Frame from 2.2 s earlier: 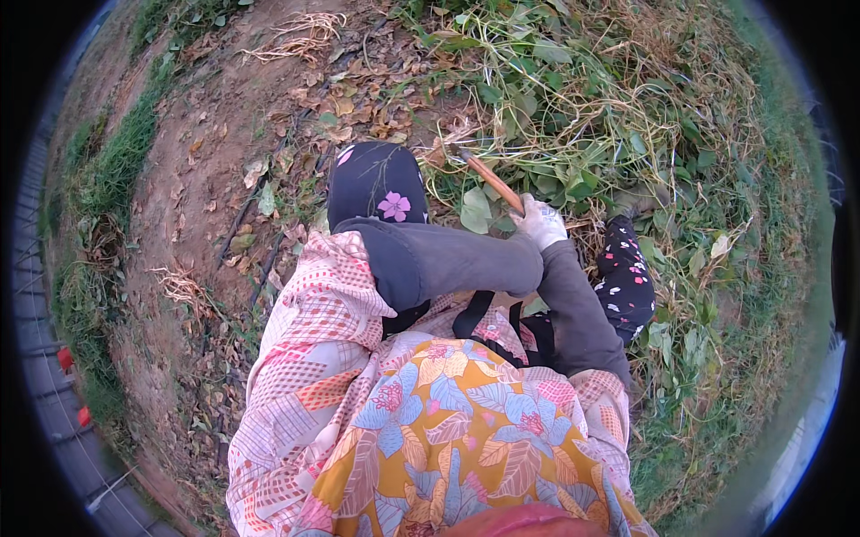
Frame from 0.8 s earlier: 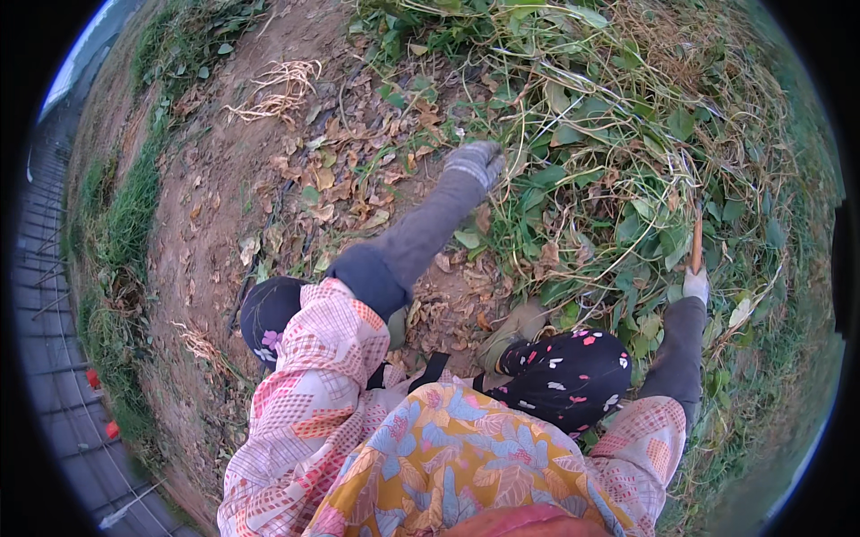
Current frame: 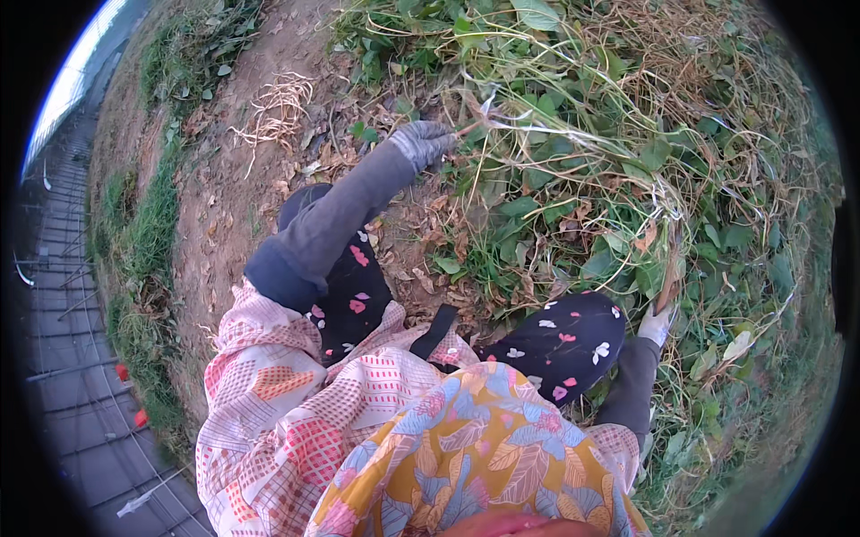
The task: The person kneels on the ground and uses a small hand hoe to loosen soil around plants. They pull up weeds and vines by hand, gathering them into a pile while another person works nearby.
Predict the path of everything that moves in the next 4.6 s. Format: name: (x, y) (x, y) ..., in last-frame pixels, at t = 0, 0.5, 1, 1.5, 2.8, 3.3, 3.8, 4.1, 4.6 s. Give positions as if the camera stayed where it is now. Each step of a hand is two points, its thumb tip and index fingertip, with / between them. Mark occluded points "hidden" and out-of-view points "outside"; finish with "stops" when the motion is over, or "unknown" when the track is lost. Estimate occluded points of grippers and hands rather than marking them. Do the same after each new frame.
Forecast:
sickle with orange wooden handle: (671, 268) (688, 263) (655, 282) hidden (622, 306) (630, 319) (660, 320) (641, 264) (638, 292)
bunch of dried bean pods: (464, 130) (311, 261) (426, 210) (455, 176) (463, 223) (515, 243) (583, 259) (573, 191) (656, 190)
tangle of green bean vines: (578, 154) (606, 155) (584, 155) (553, 134) (611, 236) (611, 236) (627, 196) (606, 195) (575, 212)
left hand: (464, 136)/(466, 135) (281, 251)/(296, 234) (424, 222)/(451, 204) (479, 153)/(493, 153) (471, 151)/(501, 155) (545, 198)/(545, 213) (600, 250)/(596, 255) (592, 184)/(595, 178) (661, 225)/(664, 149)
right hand: (659, 304)/(675, 304) (671, 300)/(686, 296) (639, 343)/(651, 342) (498, 188)/(503, 129) (639, 344)/(645, 345) (618, 346)/(633, 339) (640, 354)/(638, 349) (632, 315)/(649, 302) (634, 335)/(644, 330)

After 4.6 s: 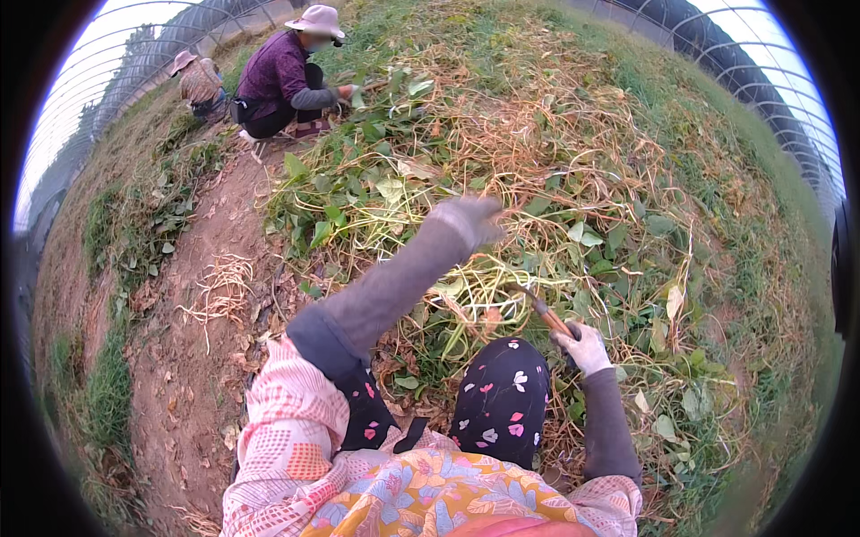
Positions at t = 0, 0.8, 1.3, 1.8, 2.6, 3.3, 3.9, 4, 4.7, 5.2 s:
sickle with orange wooden handle: (543, 310) (544, 317) (585, 339) (571, 359) (509, 315) (503, 312) (515, 305) (520, 298) (485, 288) (516, 285)
bunch of dried bean pods: (494, 222) (474, 285) (499, 250) (538, 194) (460, 305) (446, 303) (457, 289) (460, 287) (428, 289) (454, 296)
tangle of green bean vines: (470, 285) (477, 269) (485, 283) (498, 283) stops
left hand: (505, 233)/(490, 201) (474, 289)/(464, 284) (465, 308)/(467, 295) (538, 211)/(534, 210) (467, 331)/(462, 322) (448, 330)/(442, 311) (452, 325)/(447, 310) (453, 318)/(449, 303) (437, 313)/(426, 297) (480, 285)/(482, 282)
right hand: (558, 333)/(567, 331) (548, 341)/(552, 336) (587, 354)/(570, 359) (554, 367)/(553, 369) (527, 467)/(528, 467) (638, 383)/(649, 370) (534, 466)/(552, 467) (532, 464)/(545, 467) (556, 398)/(558, 396) (555, 331)/(552, 329)

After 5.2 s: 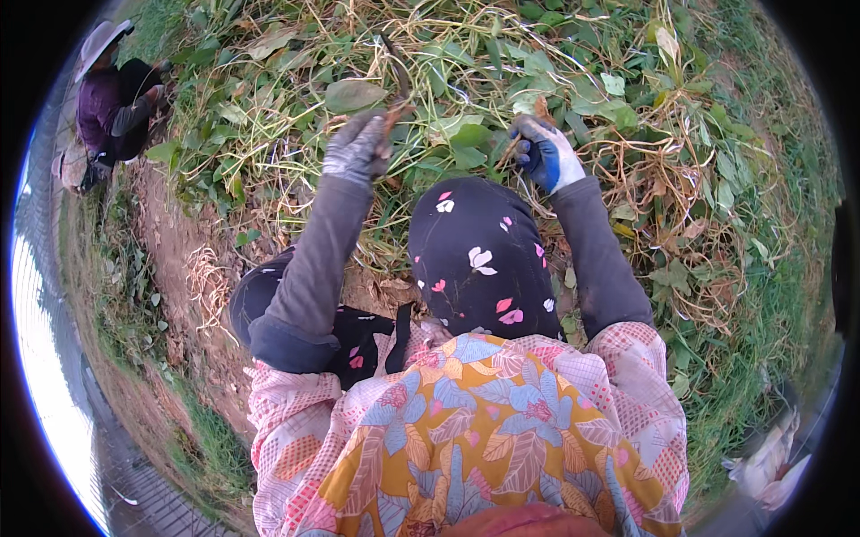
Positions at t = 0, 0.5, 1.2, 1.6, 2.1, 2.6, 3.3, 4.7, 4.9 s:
bunch of dried bean pods: (372, 144) (409, 135) (385, 161) (449, 121) (558, 93) (547, 133) (565, 123) (241, 186) (243, 178)
left hand: (381, 122)/(384, 114) (449, 145)/(448, 140) (399, 168)/(402, 165) (460, 125)/(464, 132) (570, 106)/(560, 88) (555, 146)/(537, 142) (563, 141)/(560, 126) (213, 160)/(231, 172) (222, 153)/(240, 163)
right hand: (524, 126)/(518, 126) (485, 112)/(472, 115) (604, 183)/(614, 173) (590, 187)/(587, 184) (581, 162)/(578, 170) (528, 177)/(536, 164) (606, 114)/(599, 119) (714, 132)/(707, 116) (639, 56)/(632, 53)

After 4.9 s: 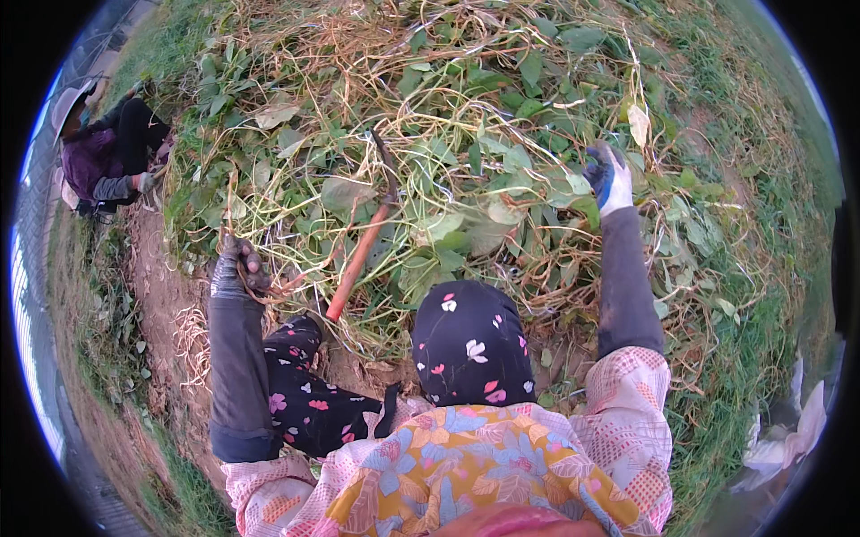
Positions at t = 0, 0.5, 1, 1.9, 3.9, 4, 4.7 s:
bunch of dried bean pods: (246, 262) (253, 289) (263, 281) (434, 189) (418, 233) (416, 234) (434, 213)
left hand: (227, 235)/(244, 248) (236, 257)/(253, 272) (250, 256)/(266, 268) (432, 187)/(436, 192) (426, 250)/(428, 238) (426, 242)/(434, 240) (438, 240)/(436, 246)
right hand: (608, 146)/(602, 142) (494, 68)/(498, 58) (495, 93)/(502, 90) (443, 226)/(442, 228) (542, 231)/(532, 213) (511, 239)/(504, 223) (438, 134)/(409, 164)

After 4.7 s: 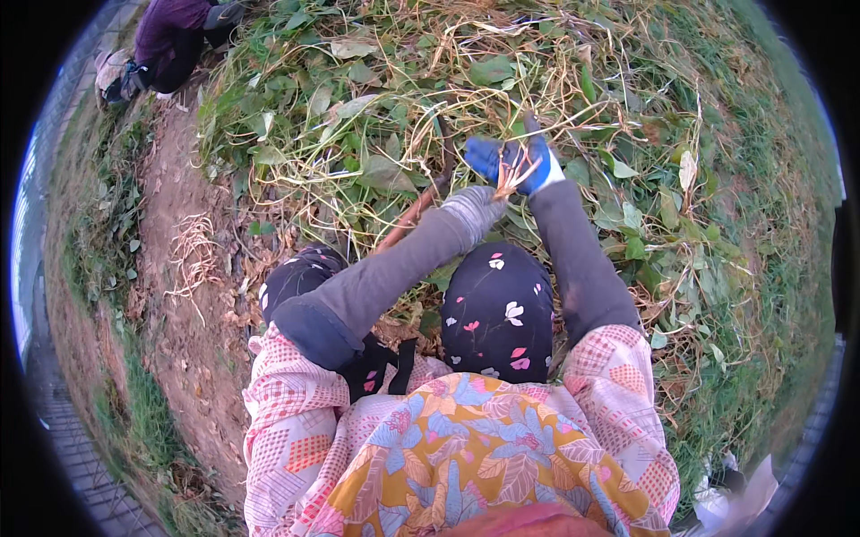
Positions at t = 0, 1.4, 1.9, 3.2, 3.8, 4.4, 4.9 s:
bunch of dried bean pods: (508, 181) (430, 178) (450, 172) (449, 158) (544, 166) (567, 205) (525, 205)
left hand: (505, 207)/(499, 212) (436, 188)/(442, 174) (455, 180)/(452, 198) (462, 161)/(465, 178) (540, 187)/(547, 170) (551, 227)/(562, 207) (504, 218)/(509, 204)
right hand: (531, 114)/(491, 131) (581, 116)/(596, 121) (574, 217)/(581, 215) (607, 135)/(611, 121) (564, 227)/(564, 213) (551, 249)/(548, 238) (610, 197)/(607, 191)

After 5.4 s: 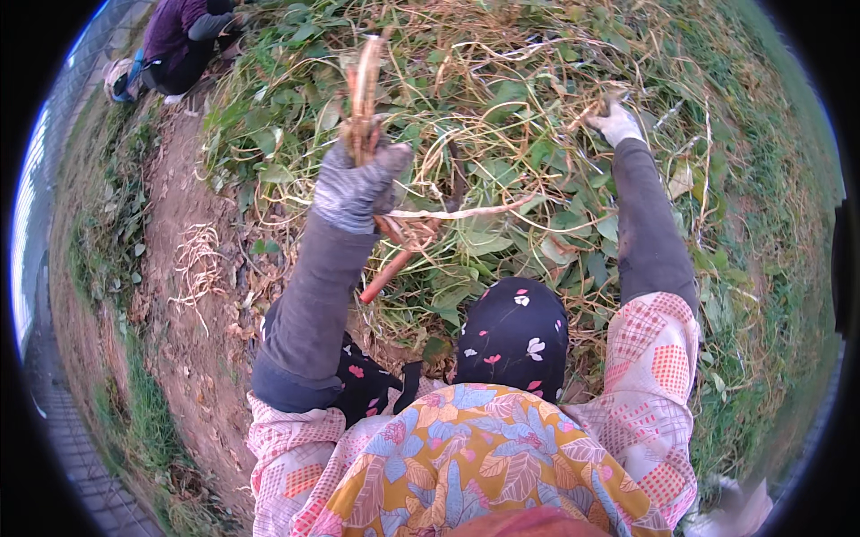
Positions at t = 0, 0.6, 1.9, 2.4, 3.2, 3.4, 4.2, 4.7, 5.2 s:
bunch of dried bean pods: (368, 154) (547, 206) (418, 199) (430, 199) (446, 186) (451, 235) (389, 207) (439, 226) (297, 208)
left hand: (400, 145)/(387, 138) (545, 226)/(544, 215) (428, 216)/(432, 221) (440, 209)/(439, 218) (456, 186)/(459, 195) (464, 238)/(461, 244) (382, 184)/(384, 188) (412, 189)/(439, 204) (211, 160)/(222, 161)
right hand: (593, 115)/(609, 101) (553, 243)/(555, 227) (486, 66)/(498, 60) (538, 113)/(532, 108) (471, 236)/(459, 219) (484, 156)/(470, 165) (486, 170)/(463, 187) (489, 157)/(470, 130) (582, 229)/(567, 229)

